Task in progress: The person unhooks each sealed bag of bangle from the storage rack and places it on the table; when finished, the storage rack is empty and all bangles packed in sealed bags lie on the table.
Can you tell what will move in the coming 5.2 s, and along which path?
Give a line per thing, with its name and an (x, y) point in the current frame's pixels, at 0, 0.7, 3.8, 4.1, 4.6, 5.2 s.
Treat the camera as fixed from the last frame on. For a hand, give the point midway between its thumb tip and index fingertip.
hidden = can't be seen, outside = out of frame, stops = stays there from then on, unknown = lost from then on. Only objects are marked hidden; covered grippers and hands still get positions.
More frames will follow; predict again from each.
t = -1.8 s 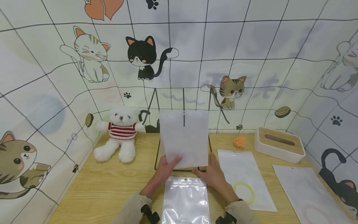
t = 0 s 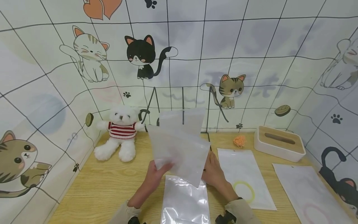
white sealed bangle bag: (179, 154) (137, 170) (93, 192) (95, 189) stops
left hand: (174, 165) (134, 180) (82, 198) (106, 181) (133, 172) (158, 158)

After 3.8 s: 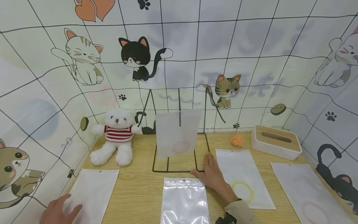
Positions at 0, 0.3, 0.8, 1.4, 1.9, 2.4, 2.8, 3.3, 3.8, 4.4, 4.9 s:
white sealed bag with pink bangle: (177, 133) (177, 133) (177, 133) (177, 133) (177, 133) (177, 134) (177, 134) (179, 137) (181, 140) (183, 147) (183, 150)
left hand: (78, 204) (102, 186) (130, 176) (155, 161) (168, 149) (174, 154) (175, 155) (175, 155) (174, 155) (172, 161) (169, 166)

